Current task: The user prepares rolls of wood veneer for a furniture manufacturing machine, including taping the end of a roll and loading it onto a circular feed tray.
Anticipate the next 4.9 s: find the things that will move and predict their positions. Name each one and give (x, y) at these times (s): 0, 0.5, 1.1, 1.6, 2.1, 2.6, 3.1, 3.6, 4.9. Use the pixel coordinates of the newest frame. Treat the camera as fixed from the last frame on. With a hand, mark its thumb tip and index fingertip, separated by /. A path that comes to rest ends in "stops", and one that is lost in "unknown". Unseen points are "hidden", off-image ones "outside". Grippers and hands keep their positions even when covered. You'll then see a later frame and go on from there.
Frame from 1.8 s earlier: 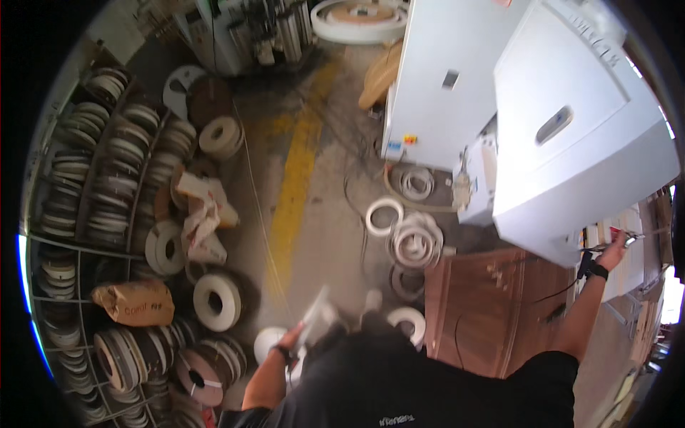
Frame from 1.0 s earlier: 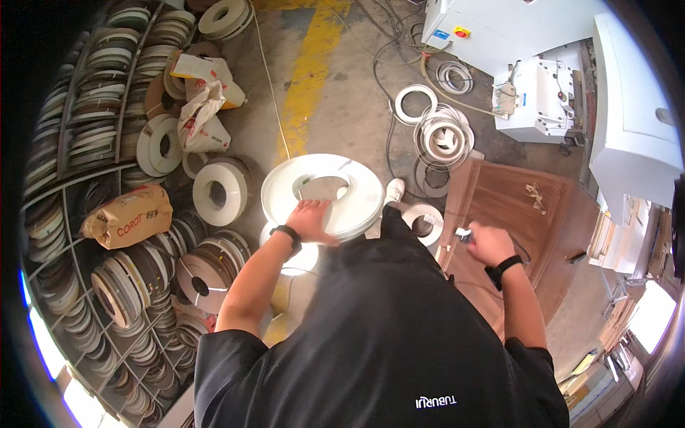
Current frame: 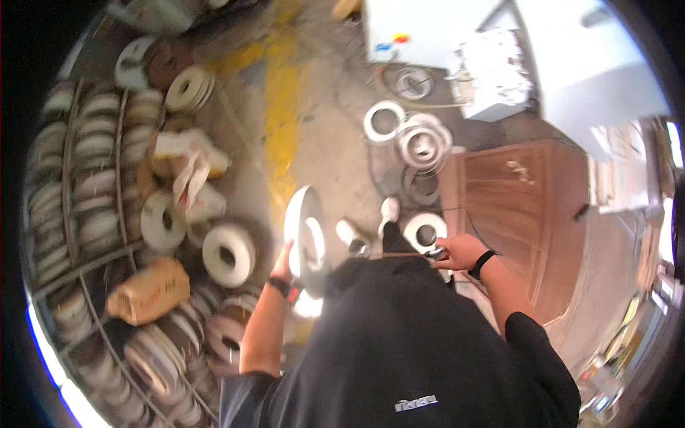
white edge banding roll: (306, 238) (301, 231) (303, 220) (263, 186) (219, 131) (201, 84) (195, 48) outside outside
red air blow gun: (437, 255) (599, 211) (603, 141) hidden hidden hidden hidden hidden hidden
left hand: (289, 236)/(304, 242) (292, 236)/(301, 234) (300, 222)/(309, 223) (270, 191)/(281, 195) (227, 142)/(227, 145) (208, 86)/(210, 90) (196, 55)/(198, 56) (201, 4)/(201, 8) outside
right hand: (436, 263)/(443, 247) (589, 205)/(588, 204) (600, 145)/(593, 136) (511, 168)/(506, 171) (340, 9)/(347, 14) outside outside outside outside

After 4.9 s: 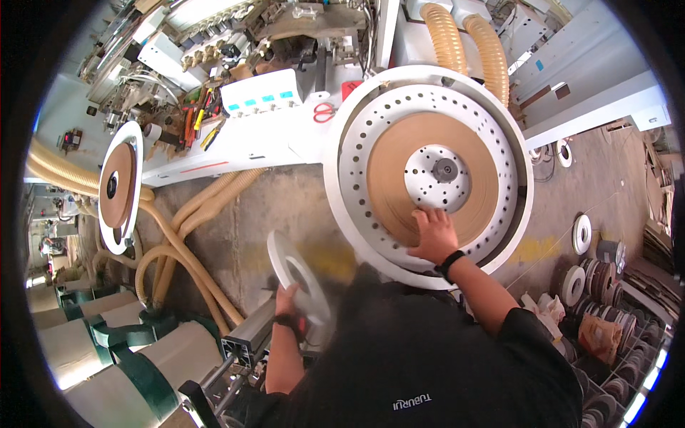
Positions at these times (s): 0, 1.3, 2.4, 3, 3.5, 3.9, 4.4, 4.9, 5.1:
white edge banding roll: (298, 278) (322, 191) (444, 167) stops
brown veneer roll: (433, 180) (575, 199) (550, 336) (567, 314) (599, 274) (629, 226) (649, 144) (616, 95) (614, 95)
left hand: (295, 281)/(297, 278) (297, 305)/(319, 222) (536, 288)/(537, 270) (578, 236)/(574, 228) (562, 205)/(558, 202) (562, 207)/(559, 210) (586, 176)/(583, 176) (593, 226)/(592, 226) (597, 228)/(595, 228)
right hand: (414, 246)/(419, 212) (584, 227)/(574, 189) (544, 344)/(543, 342) (563, 322)/(559, 324) (595, 283)/(593, 283) (625, 231)/(625, 233) (645, 146)/(644, 144) (607, 107)/(607, 98) (605, 106)/(606, 95)

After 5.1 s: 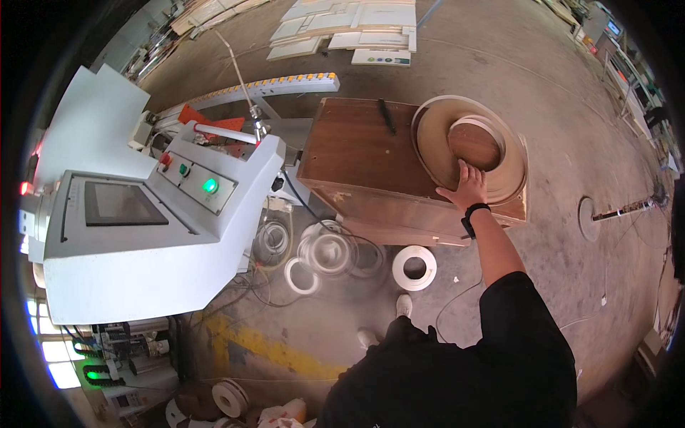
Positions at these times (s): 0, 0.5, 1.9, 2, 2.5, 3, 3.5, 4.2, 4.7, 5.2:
red-handled scissors: hidden hidden hidden hidden hidden hidden (117, 231) (129, 220) (99, 233) (105, 258)
left hand: (324, 394)/(324, 392) (331, 385)/(330, 380) (244, 409)/(247, 409) (233, 406)/(237, 405) (180, 381)/(183, 380) (133, 323)/(135, 321) (127, 280)/(129, 278) (154, 222)/(155, 220) (122, 233)/(123, 231) (124, 255)/(127, 246)
right hand: (442, 188)/(462, 157) (428, 198)/(450, 166) (175, 335)/(179, 332) (161, 336)/(165, 334) (128, 320)/(134, 320) (112, 287)/(115, 291) (122, 282)/(125, 283) (116, 285)/(119, 287) (120, 282)/(125, 289) (120, 282)/(125, 286)

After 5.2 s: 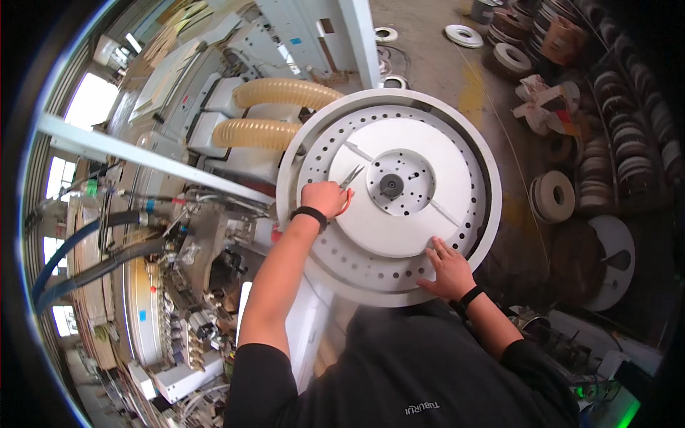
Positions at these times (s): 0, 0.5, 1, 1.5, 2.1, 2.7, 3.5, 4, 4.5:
white edge banding roll: (400, 185) (400, 185) (400, 185) (400, 185) (400, 185) (400, 185) (400, 185) (400, 185) (390, 173)
red-handled scissors: (347, 187) (379, 195) (447, 239) (371, 276) (325, 322) (308, 326) (298, 327) (287, 314) (287, 314)
clear plastic roll strap: (445, 213) (445, 213) (445, 213) (433, 203) (456, 82) (389, 156) (306, 255) (275, 306) hidden
clear plastic roll strap: (360, 153) (360, 153) (360, 153) (360, 153) (360, 153) (345, 179) (305, 256) (280, 294) hidden
left hand: (349, 188)/(331, 193) (373, 204)/(353, 207) (432, 241)/(412, 241) (366, 277)/(360, 282) (337, 309)/(330, 324) (327, 325)/(326, 332) (302, 331)/(301, 334) (273, 312)/(282, 313) (137, 378)/(135, 366)
right hand: (422, 278)/(431, 246) (420, 279)/(426, 251) (431, 285)/(431, 269) (434, 203)/(444, 207) (450, 94)/(440, 108) (343, 192)/(355, 186) (308, 257)/(321, 265) (284, 326)/(288, 319) (355, 229)/(350, 211)

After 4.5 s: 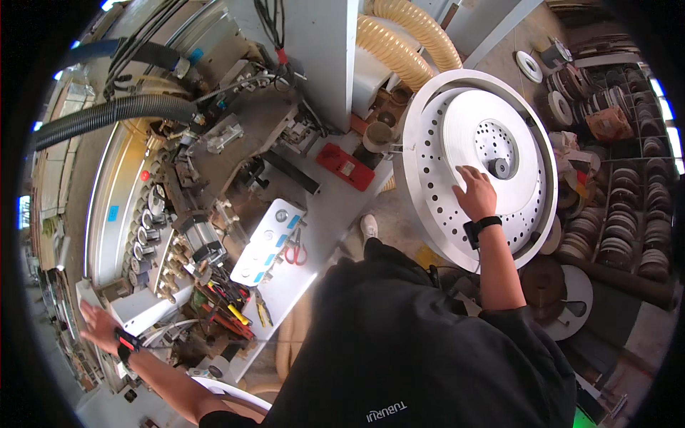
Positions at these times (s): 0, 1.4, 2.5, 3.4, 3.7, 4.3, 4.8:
left hand: (86, 318)/(85, 299) (356, 155)/(360, 148) (204, 225)/(181, 214) (211, 230)/(189, 217) stops
right hand: (453, 185)/(454, 167) (406, 151)/(409, 148) (304, 133)/(301, 131) (270, 122)/(270, 115) (254, 121)/(250, 118) (263, 117)/(267, 109) (265, 108)/(261, 101)

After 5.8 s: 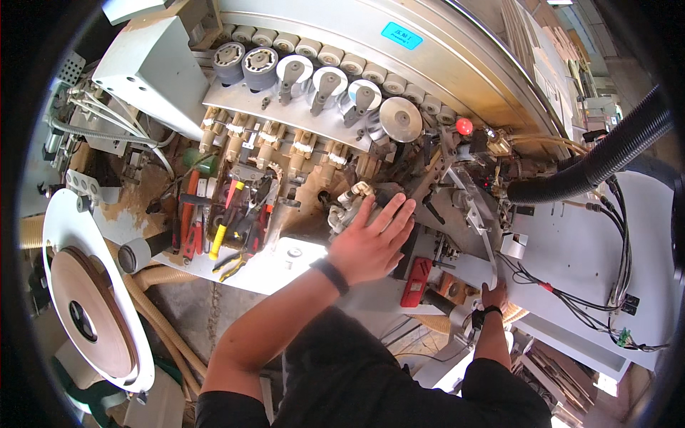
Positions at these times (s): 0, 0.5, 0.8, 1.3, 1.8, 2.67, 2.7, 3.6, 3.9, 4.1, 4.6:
steel wrench: hidden hidden hidden hidden hidden hidden hidden hidden (238, 204) (259, 215) (391, 276)
steel wrench: hidden hidden hidden hidden hidden hidden hidden hidden (229, 202) (242, 216) (354, 282)
left hand: (402, 252)/(410, 220) (401, 250)/(407, 222) (400, 248)/(408, 222) (398, 254)/(406, 224) (270, 225)/(268, 217) (263, 226)/(256, 217) (256, 224)/(249, 215) (252, 216)/(246, 215) (244, 215)/(236, 219) (264, 232)/(264, 238) (357, 292)/(355, 304)
right hand: (487, 280)/(500, 276) (477, 277)/(488, 276) (485, 243)/(489, 245) (482, 247)/(489, 248) (440, 289)/(447, 277) (399, 379)/(401, 374) (399, 378)/(401, 373) (392, 380)/(394, 375) (394, 371)/(396, 366) (386, 346)/(387, 338) (388, 301)/(383, 295)

